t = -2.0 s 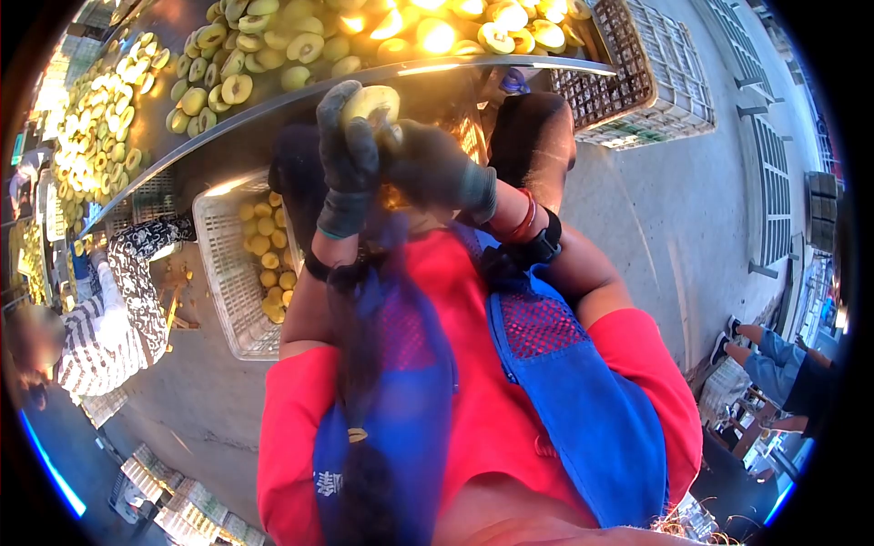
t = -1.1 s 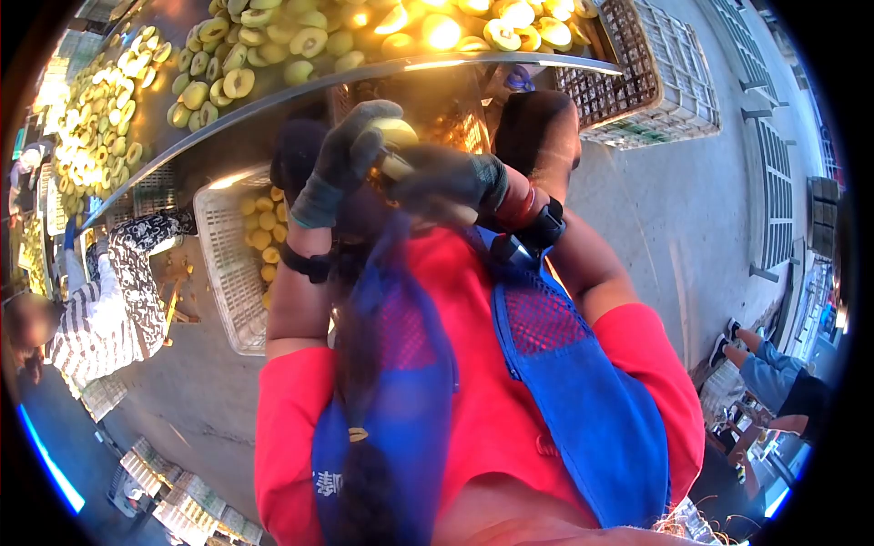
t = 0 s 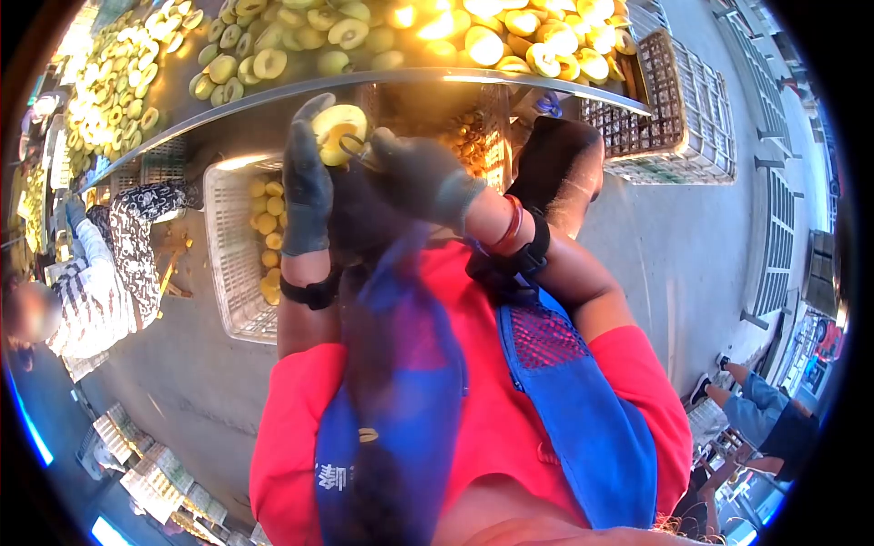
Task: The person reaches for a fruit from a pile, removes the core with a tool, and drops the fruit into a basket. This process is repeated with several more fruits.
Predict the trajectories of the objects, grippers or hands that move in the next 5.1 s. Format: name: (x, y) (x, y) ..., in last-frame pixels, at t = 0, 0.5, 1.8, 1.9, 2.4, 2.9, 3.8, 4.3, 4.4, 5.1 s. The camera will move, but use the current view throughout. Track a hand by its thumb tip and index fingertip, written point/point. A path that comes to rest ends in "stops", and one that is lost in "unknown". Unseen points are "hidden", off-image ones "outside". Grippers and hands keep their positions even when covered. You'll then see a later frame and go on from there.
small metal coring knife: (363, 150) (395, 152) (429, 131) (426, 120) (433, 117) (429, 111) (457, 107) (434, 123) (433, 123) (426, 121)
yellow peach half: (348, 33) (348, 33) (362, 34) (372, 47) (421, 101) (417, 103) (422, 100) (392, 95) (398, 96) (409, 103)
left hand: (296, 121)/(328, 100) (311, 123)/(335, 106) (363, 23)/(361, 29) (361, 39)/(369, 45) (397, 89)/(415, 80) (377, 88)/(414, 73) (397, 97)/(414, 77) (398, 105)/(377, 81) (408, 102)/(389, 76) (415, 114)/(393, 84)
right hand: (365, 168)/(382, 155) (402, 175)/(405, 164) (438, 156)/(439, 154) (427, 142)/(433, 137) (426, 146)/(443, 130) (420, 146)/(434, 133) (436, 131)/(446, 124) (415, 153)/(429, 149) (414, 147)/(431, 143) (403, 152)/(418, 127)

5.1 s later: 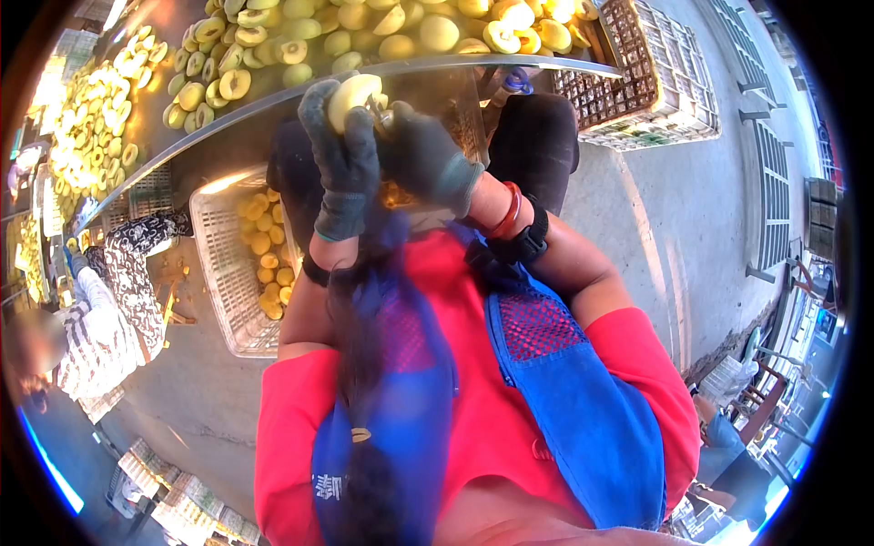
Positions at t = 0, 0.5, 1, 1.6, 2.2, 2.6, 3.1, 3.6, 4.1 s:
small metal coring knife: (381, 115) (388, 133) (389, 143) (378, 151) (387, 113) (399, 97) (405, 92) (406, 89) (399, 94)
yellow peach half: (355, 100) (366, 106) (371, 113) (369, 107) (313, 122) (344, 117) (364, 122) (362, 122) (358, 130)
left hand: (362, 108)/(337, 84) (366, 111)/(350, 82) (371, 119)/(367, 90) (330, 106)/(354, 89) (262, 113)/(310, 85) (326, 116)/(328, 94) (376, 125)/(353, 101) (388, 129)/(348, 104) (378, 130)/(345, 112)
right hand: (363, 148)/(375, 122) (383, 173)/(365, 160) (386, 179)/(381, 176) (370, 172)/(364, 173) (370, 140)/(382, 116) (371, 117)/(390, 93) (380, 126)/(384, 112) (384, 126)/(388, 92) (372, 126)/(381, 95)

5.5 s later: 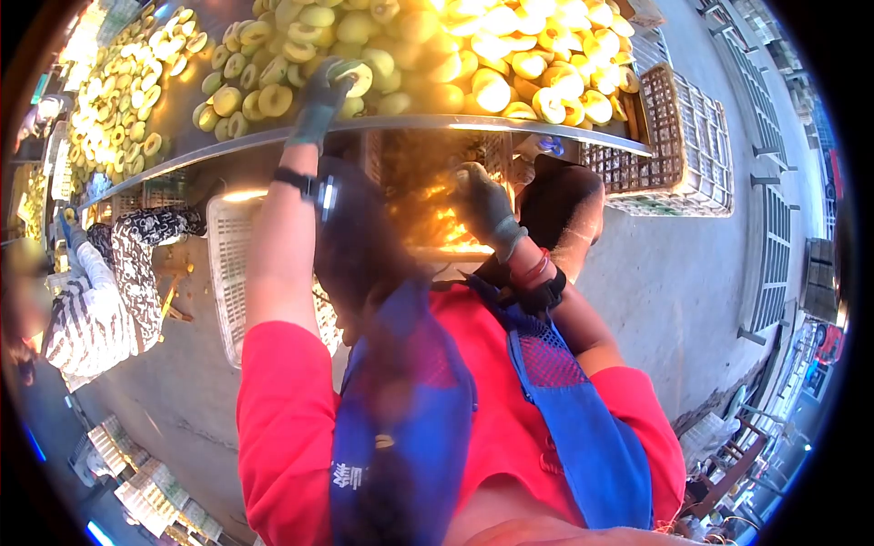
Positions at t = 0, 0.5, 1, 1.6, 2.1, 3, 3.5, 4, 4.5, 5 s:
small metal coring knife: (462, 175) (459, 158) (481, 187) (445, 196) (447, 210) (463, 206) (459, 209) (489, 204) (509, 184) (470, 201)
yellow peach half: (355, 79) (423, 162) (414, 187) (435, 190) (431, 190) (453, 192) (445, 189) (463, 193) (467, 187) (429, 174)
left hand: (354, 78)/(339, 60) (424, 182)/(419, 145) (399, 191)/(404, 173) (403, 181)/(420, 166) (414, 192)/(424, 174) (430, 180)/(449, 160) (423, 186)/(443, 170) (435, 185)/(459, 162) (438, 173)/(458, 167) (432, 174)/(422, 155)
right hand: (455, 189)/(455, 171) (452, 169)/(454, 149) (467, 199)/(473, 187) (432, 228)/(440, 216) (431, 229)/(430, 232) (446, 221)/(440, 210) (443, 230)/(438, 230) (480, 206)/(468, 201) (479, 202)/(474, 188) (458, 227)/(460, 221)

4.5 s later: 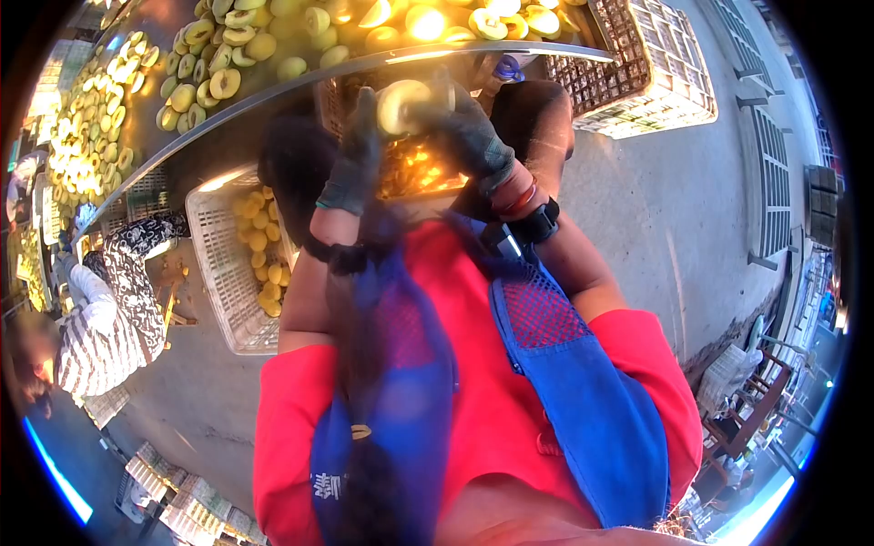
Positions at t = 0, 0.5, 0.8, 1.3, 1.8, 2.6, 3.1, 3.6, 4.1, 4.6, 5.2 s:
small metal coring knife: (442, 90) (404, 115) (398, 114) (395, 118) (393, 138) (390, 163) (374, 163) (393, 148) (405, 145) (372, 102) (372, 114)
yellow peach half: (404, 106) (363, 102) (368, 101) (368, 103) (374, 117) (381, 139) (353, 131) hidden hidden hidden hidden
yellow peach half: (291, 68) (291, 68) (291, 68) (291, 68) (291, 68) (291, 68) (291, 68) (291, 68) (300, 69) (312, 71) (350, 96)
left hand: (368, 96)/(391, 90) (362, 98)/(352, 86) (369, 106)/(361, 80) (367, 109)/(358, 82) (371, 117)/(366, 92) (385, 139)/(387, 118) (326, 118)/(351, 108) (209, 176)/(195, 180) (309, 65)/(287, 57) (276, 64)/(315, 51) (321, 94)/(347, 77)
right hand: (413, 113)/(409, 104) (396, 142)/(399, 137) (381, 144)/(390, 131) (377, 147)/(377, 147) (384, 162)/(383, 172) (396, 190)/(393, 195) (373, 195)/(367, 193) (386, 167)/(394, 172) (401, 168)/(402, 162) (375, 134)/(379, 115) (358, 153)/(355, 128)

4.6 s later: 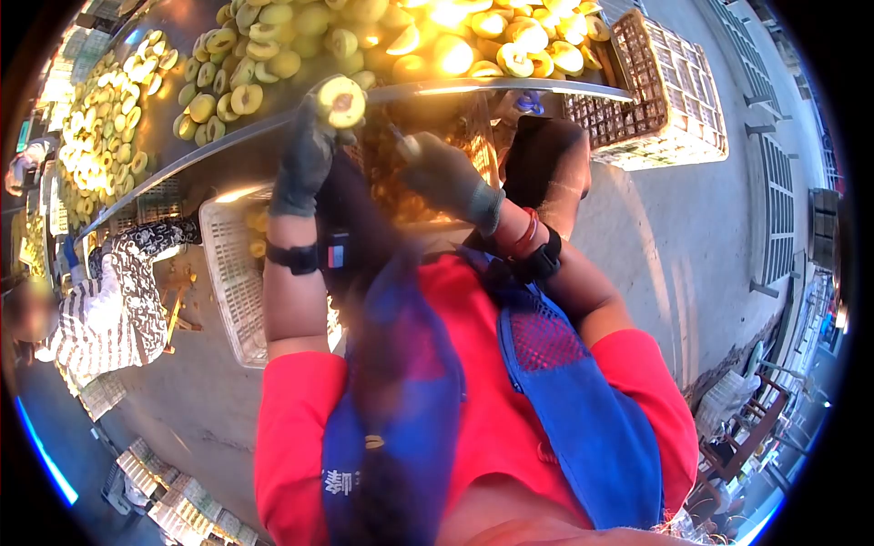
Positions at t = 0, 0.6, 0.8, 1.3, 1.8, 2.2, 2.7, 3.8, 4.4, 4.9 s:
small metal coring knife: (402, 139) (404, 156) (398, 160) (404, 194) (395, 193) (410, 172) (427, 170) (447, 125) (411, 147) (409, 160)
yellow peach half: (341, 101) (382, 135) (385, 137) (398, 163) (290, 166) hidden hidden hidden hidden hidden
yellow peach half: (343, 42) (343, 42) (343, 42) (343, 42) (343, 42) (343, 42) (348, 60) (397, 139) (382, 136) (390, 138)
left hand: (307, 94)/(346, 81) (356, 135)/(381, 116) (359, 138)/(381, 120) (376, 155)/(401, 144) (259, 167)/(282, 148) (292, 91)/(269, 73) (345, 59)/(335, 38) (399, 138)/(377, 115) (377, 136)/(371, 114) (381, 148)/(380, 115)
right hand: (402, 173)/(408, 153) (388, 196)/(385, 168) (387, 192)/(379, 166) (410, 232)/(393, 221) (393, 230)/(388, 204) (408, 195)/(412, 194) (423, 193)/(426, 186) (418, 152)/(429, 141) (398, 177)/(401, 164) (390, 197)/(382, 170)

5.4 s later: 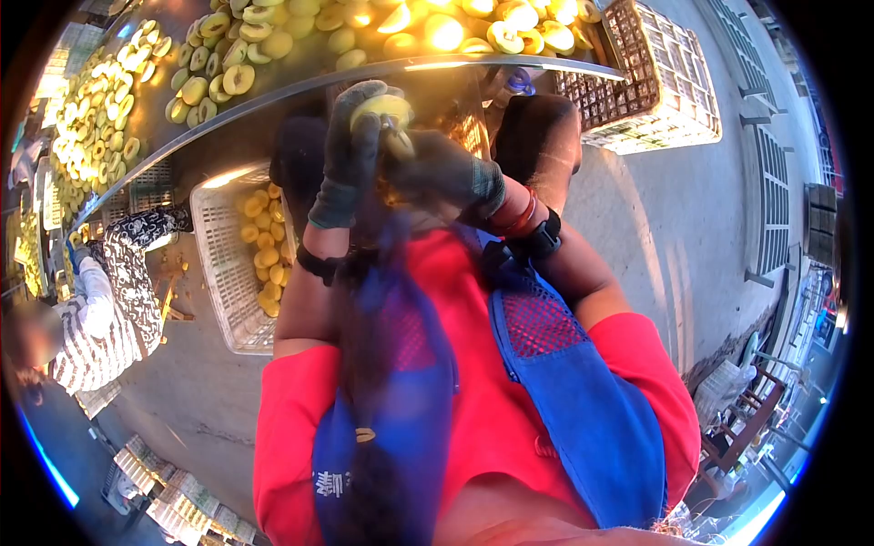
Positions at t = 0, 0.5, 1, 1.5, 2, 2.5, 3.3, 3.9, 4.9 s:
small metal coring knife: (396, 139) (398, 150) (400, 164) (392, 172) (381, 173) (415, 150) (412, 149) (417, 142) (398, 101)
yellow peach half: (382, 113) (386, 126) (392, 136) (391, 148) (365, 140) hidden hidden hidden hidden
yellow peach half: (351, 60) (351, 60) (351, 60) (351, 60) (351, 60) (351, 60) (351, 60) (335, 39) (373, 87)
left hand: (371, 114)/(377, 89) (375, 121)/(386, 101) (388, 131)/(400, 114) (373, 125)/(398, 132) (339, 113)/(370, 119) (235, 151)/(223, 150) (345, 65)/(328, 51) (343, 43)/(322, 38) (348, 89)/(370, 66)
right hand: (394, 178)/(383, 168) (401, 184)/(391, 182) (406, 197)/(390, 189) (393, 210)/(383, 197) (386, 202)/(375, 191) (406, 170)/(414, 164) (412, 166)/(415, 158) (418, 161)/(422, 151) (390, 131)/(388, 117)

